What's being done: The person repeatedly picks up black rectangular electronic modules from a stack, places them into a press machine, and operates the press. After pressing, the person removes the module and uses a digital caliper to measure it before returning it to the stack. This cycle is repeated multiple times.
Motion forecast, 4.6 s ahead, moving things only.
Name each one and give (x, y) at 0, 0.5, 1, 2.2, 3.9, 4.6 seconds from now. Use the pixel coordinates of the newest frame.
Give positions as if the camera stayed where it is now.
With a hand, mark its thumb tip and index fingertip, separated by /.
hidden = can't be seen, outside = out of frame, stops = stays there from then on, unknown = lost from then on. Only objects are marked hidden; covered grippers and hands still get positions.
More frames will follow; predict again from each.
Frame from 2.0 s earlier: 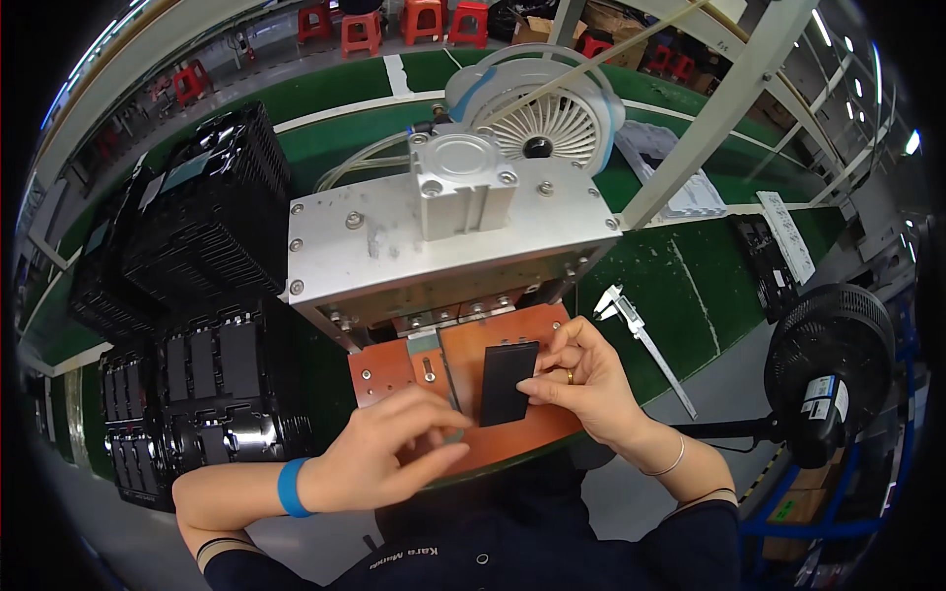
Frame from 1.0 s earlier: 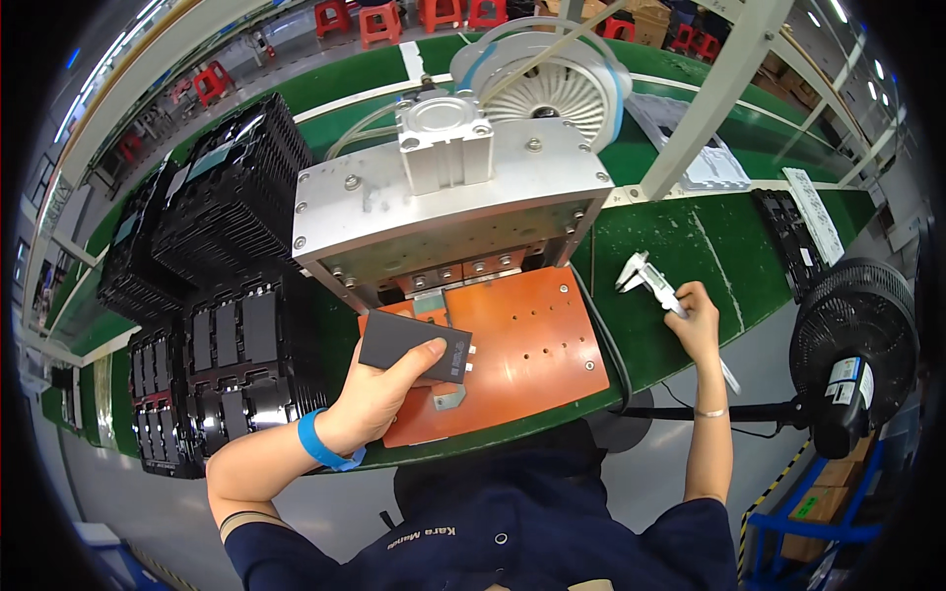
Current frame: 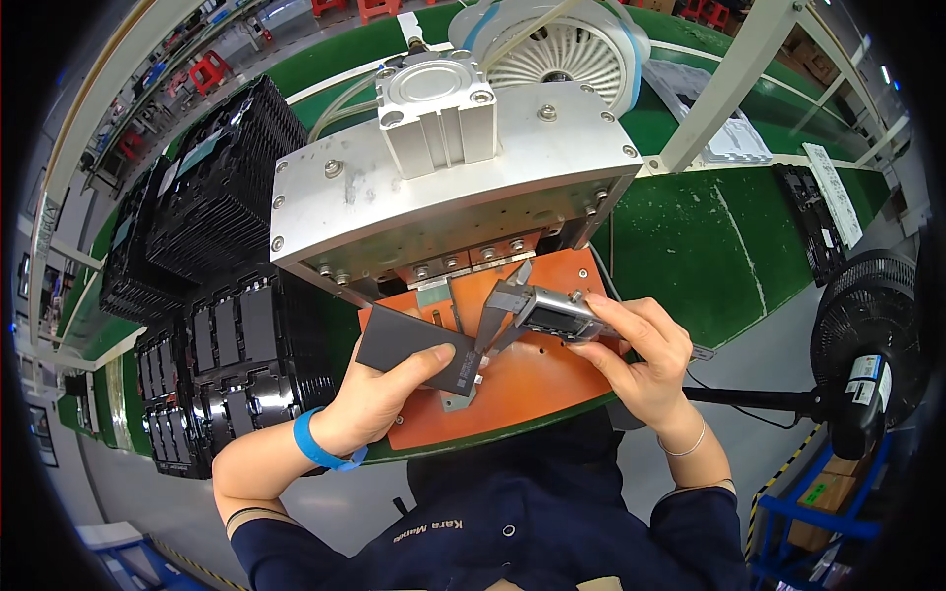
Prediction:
black rectangular module: (418, 350) (413, 348) (414, 348) (418, 347) (225, 427) hidden
silver digital caliper: (573, 318) (573, 320) (576, 323) (580, 337) (700, 262) (689, 276)
left hand: (444, 349)/(456, 339) (439, 347)/(448, 337) (440, 347)/(444, 339) (439, 342)/(449, 335) (241, 440)/(222, 416) (287, 309)/(251, 323)
right hand: (574, 345)/(587, 294) (572, 348)/(585, 298) (571, 349)/(586, 300) (578, 360)/(595, 313) (695, 268)/(705, 251) (681, 282)/(696, 253)

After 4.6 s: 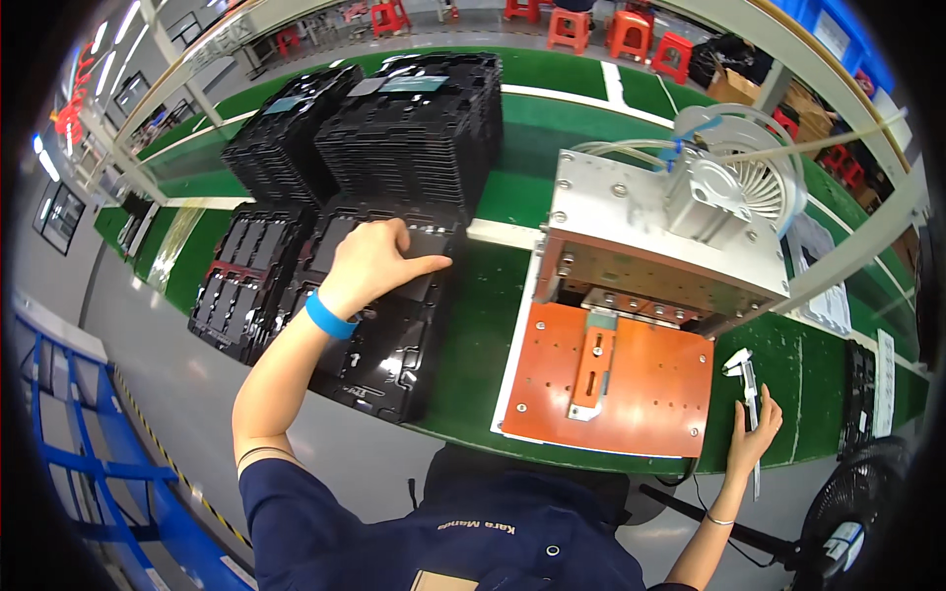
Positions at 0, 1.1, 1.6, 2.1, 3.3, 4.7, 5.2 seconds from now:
black rectangular module: (420, 266) (617, 393) (615, 404) (612, 400) (609, 403) hidden hidden
silver digital caliper: (751, 402) (752, 368) stops
left hand: (438, 265)/(391, 257) (568, 486)/(617, 424) (569, 494)/(616, 432) (568, 491)/(614, 429) (582, 474)/(607, 409) (576, 477)/(604, 414) (572, 477)/(604, 415)
right hand: (742, 404)/(764, 386) (647, 380)/(652, 375) (636, 385)/(632, 345) (639, 387)/(637, 352) (619, 429)/(630, 400) stops

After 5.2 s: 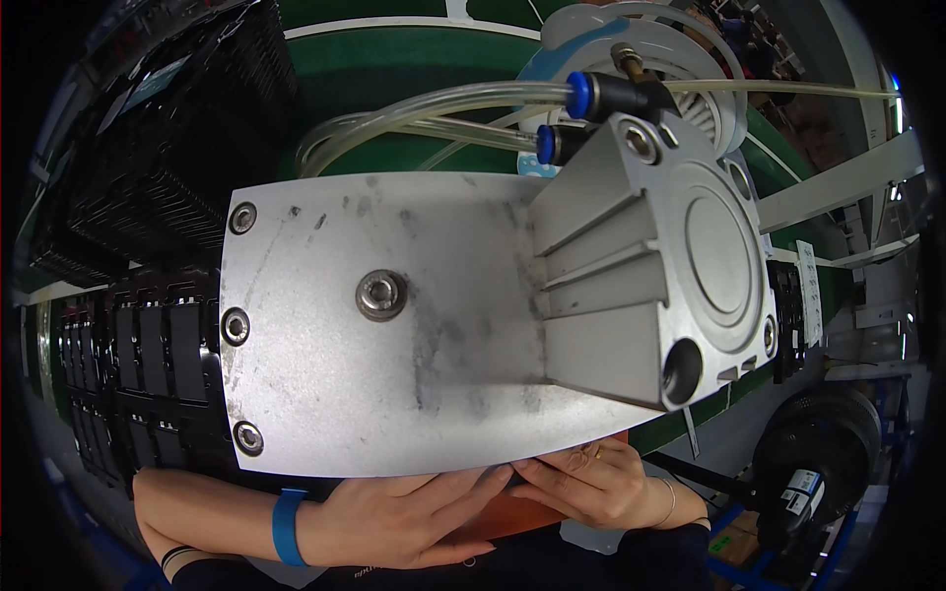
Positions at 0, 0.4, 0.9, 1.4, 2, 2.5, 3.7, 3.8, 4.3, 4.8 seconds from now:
black rectangular module: hidden (502, 440) (506, 423) (470, 545) (411, 457) (412, 460) (412, 465) (411, 464) (412, 457) (156, 460)
silver digital caliper: (690, 428) (690, 428) (690, 428) (690, 428) (671, 363) (652, 463) (603, 476) (592, 484) (583, 469) (709, 355)
left hand: (478, 548)/(493, 477) (479, 541)/(492, 474) (484, 533)/(509, 482) (459, 509)/(472, 536) (440, 462)/(449, 435) (437, 464)/(433, 445) (439, 471)/(442, 451) (436, 467)/(440, 449) (443, 462)/(446, 444) (191, 464)/(169, 443)
right hand: (519, 485)/(525, 457) (518, 487)/(516, 455) (529, 431)/(544, 389) (515, 550)/(503, 562) (663, 368)/(675, 358) (621, 462)/(674, 424) (574, 481)/(625, 451) (569, 487)/(619, 460) (566, 482)/(615, 455) (699, 363)/(718, 343)

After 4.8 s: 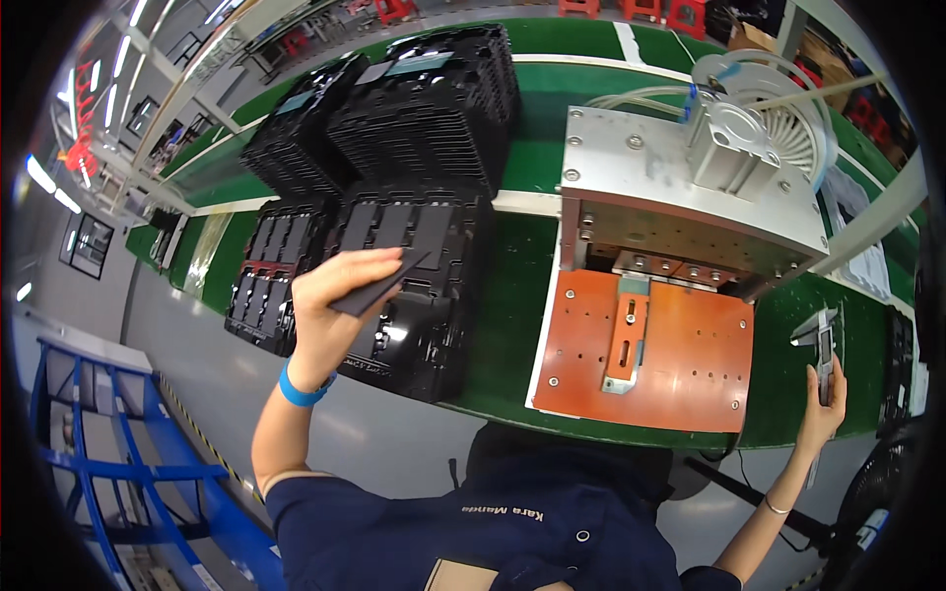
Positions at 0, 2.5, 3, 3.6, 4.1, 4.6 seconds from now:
black rectangular module: hidden (435, 237) (435, 237) (444, 241) (429, 254) (672, 367)
black rectangular module: hidden (365, 231) (375, 227) (385, 222) (391, 211) (438, 286)
silver digital caliper: (823, 362) (801, 360) stops
left hand: (407, 299)/(405, 269) (239, 266)/(227, 263) (369, 237)/(341, 241) (382, 232)/(352, 236) (378, 208)/(373, 224) (456, 282)/(429, 273)

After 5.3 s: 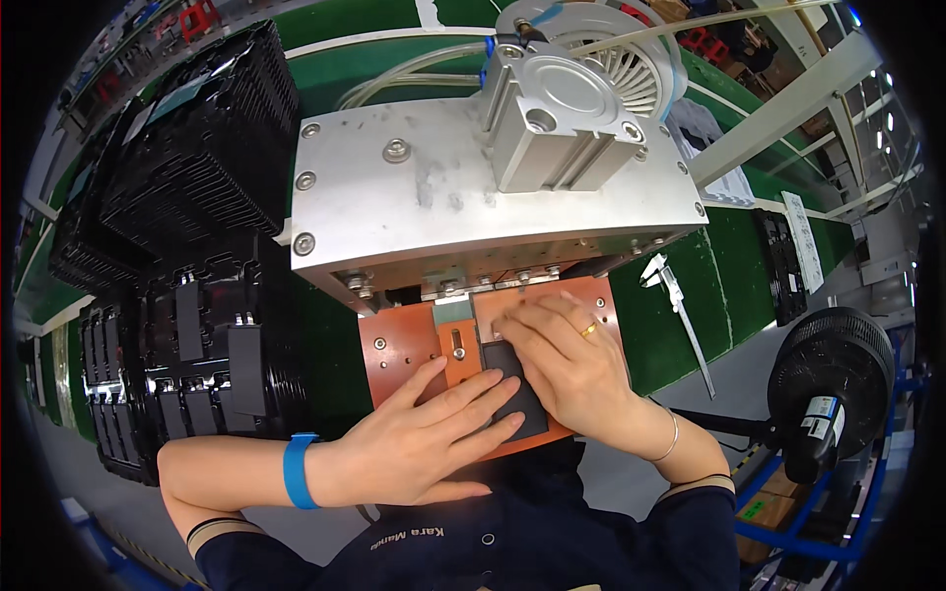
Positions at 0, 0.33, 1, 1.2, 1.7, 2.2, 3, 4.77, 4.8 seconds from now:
black rectangular module: (513, 390) (512, 386) (503, 333) (501, 334) (502, 364) (502, 377) (527, 359) (160, 326) (160, 326)
black rectangular module: (247, 369) (247, 369) (247, 369) (247, 369) (247, 369) (247, 369) (247, 369) (518, 389) (515, 390)
left hand: (483, 492)/(516, 420) (481, 487)/(512, 417) (473, 475)/(493, 392) (478, 472)/(493, 395) (481, 474)/(497, 405) (474, 470)/(493, 410) (470, 406)/(468, 357) (351, 412)/(363, 354) (408, 448)/(430, 389)
right hand: (526, 352)/(505, 327) (520, 362)/(497, 332) (516, 403)/(517, 367) (517, 403)/(517, 366) (519, 407)/(519, 373) (515, 407)/(515, 373) (543, 368)/(547, 307) (555, 389)/(532, 368) (551, 384)/(528, 363)

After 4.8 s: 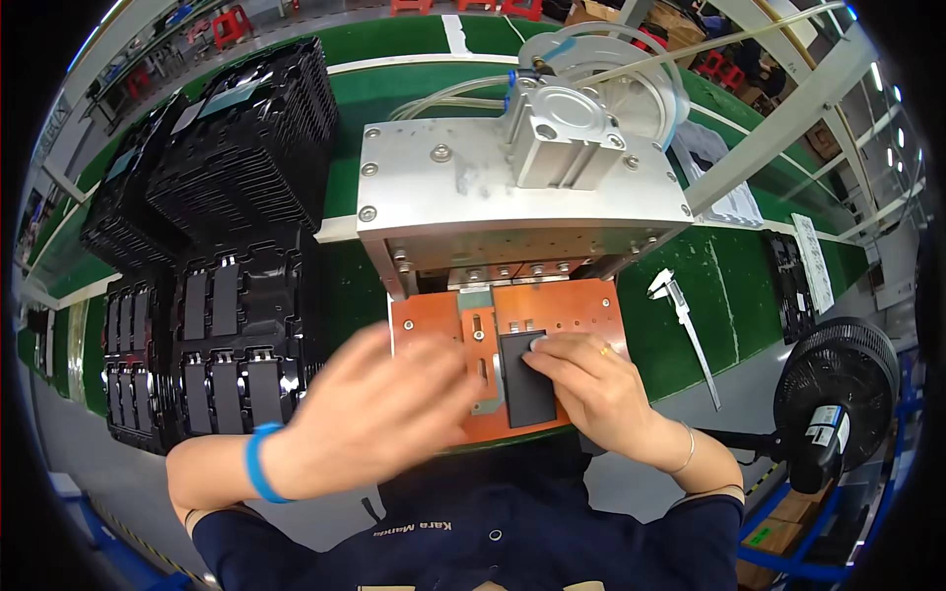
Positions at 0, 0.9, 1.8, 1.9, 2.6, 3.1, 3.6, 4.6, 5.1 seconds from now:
black rectangular module: (526, 378) (527, 383) (520, 340) (520, 348) (513, 380) (526, 341) (508, 361) (287, 282) (287, 282)
left hand: (427, 423)/(452, 364) (494, 478)/(523, 411) (493, 448)/(511, 382) (494, 448)/(511, 384) (487, 452)/(503, 396) (493, 435)/(516, 379) (488, 367)/(486, 363) (249, 283)/(220, 272) (256, 278)/(228, 271)
right hand: (559, 379)/(540, 356) (545, 372)/(534, 336) (532, 396)/(536, 359) (532, 398)/(535, 362) (529, 395)/(531, 371) (558, 347)/(560, 301) (521, 371)/(522, 308) (269, 394)/(267, 383) (252, 400)/(250, 388)

